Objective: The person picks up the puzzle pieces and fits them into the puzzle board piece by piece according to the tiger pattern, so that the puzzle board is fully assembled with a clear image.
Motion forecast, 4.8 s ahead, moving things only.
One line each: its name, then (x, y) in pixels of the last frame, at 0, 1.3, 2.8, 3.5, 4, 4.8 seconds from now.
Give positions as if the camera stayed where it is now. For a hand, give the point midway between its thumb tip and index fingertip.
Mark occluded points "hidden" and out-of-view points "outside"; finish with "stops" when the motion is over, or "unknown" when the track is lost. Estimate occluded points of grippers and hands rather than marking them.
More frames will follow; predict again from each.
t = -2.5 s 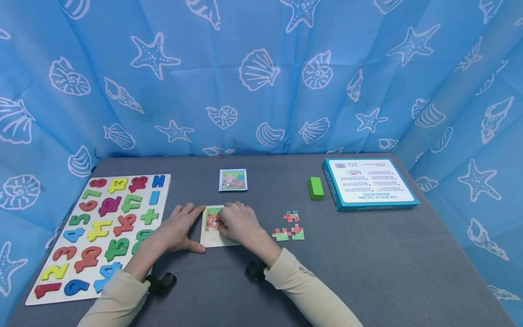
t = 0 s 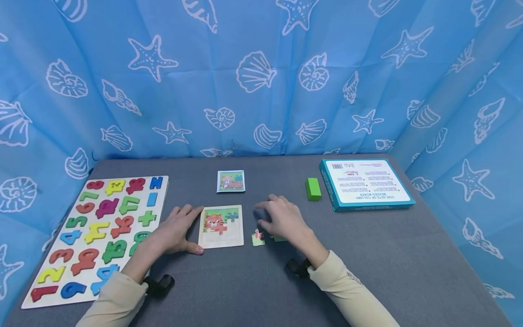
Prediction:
orange and teal puzzle piece: hidden (289, 217) (258, 220) (230, 222) stops
right hand: (261, 216) (290, 218) (259, 218) (230, 224) stops

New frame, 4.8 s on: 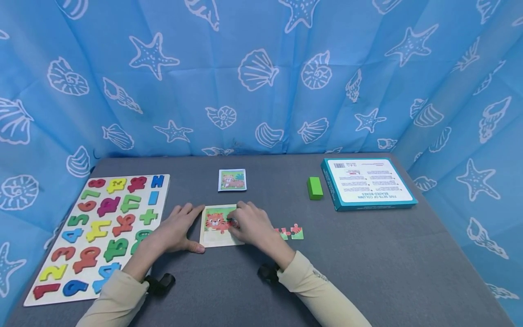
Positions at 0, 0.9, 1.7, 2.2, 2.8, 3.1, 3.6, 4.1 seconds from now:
right hand: (232, 225) (232, 224) (254, 222) (260, 234) (259, 240) stops

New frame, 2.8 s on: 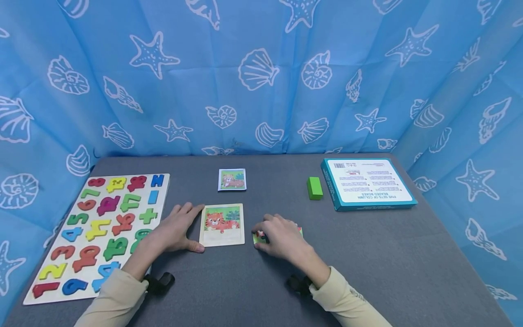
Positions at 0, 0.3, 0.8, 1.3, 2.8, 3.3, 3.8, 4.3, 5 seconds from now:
green corner puzzle piece with paw: (258, 237) (258, 237) (258, 238) (257, 238) (256, 238) (252, 237) (229, 235) (213, 236) (209, 235)
right hand: (258, 240) (258, 241) (258, 240) (257, 240) (257, 241) (252, 239) (229, 238) (214, 238) (211, 235)

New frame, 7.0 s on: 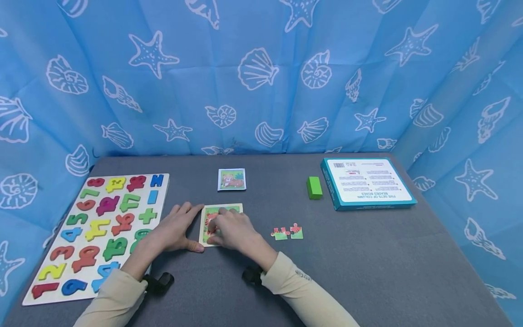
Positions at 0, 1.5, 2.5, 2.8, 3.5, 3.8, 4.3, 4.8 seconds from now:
green and orange edge puzzle piece: (280, 233) (279, 234) (280, 234) (279, 234) (275, 235) (267, 233) (244, 230) (228, 234)
right hand: (214, 239) (272, 233) (279, 236) (278, 236) (275, 235) (266, 233) (242, 233) (227, 238)

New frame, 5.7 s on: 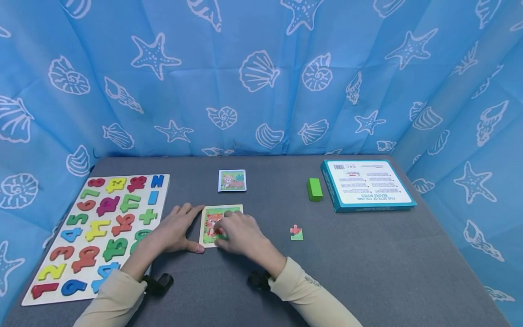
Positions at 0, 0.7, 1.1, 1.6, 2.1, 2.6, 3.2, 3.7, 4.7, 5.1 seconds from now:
right hand: (220, 237) (221, 238) (222, 240) (223, 239) (223, 239) (224, 237) (225, 237) (244, 233) (293, 233) (296, 235)

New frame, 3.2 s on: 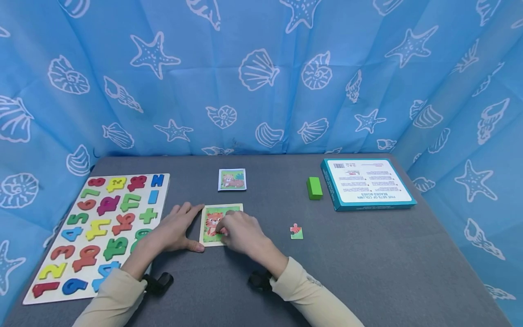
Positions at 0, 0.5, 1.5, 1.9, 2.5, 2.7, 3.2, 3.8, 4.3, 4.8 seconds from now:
green and orange corner puzzle piece: (297, 232) (297, 232) (296, 231) (296, 232) (296, 231) (295, 231) (286, 230) (263, 226) (242, 230) (233, 232)
right hand: (225, 236) (244, 232) (293, 232) (296, 234) (296, 233) (295, 233) (285, 232) (261, 229) (239, 232) (232, 236)

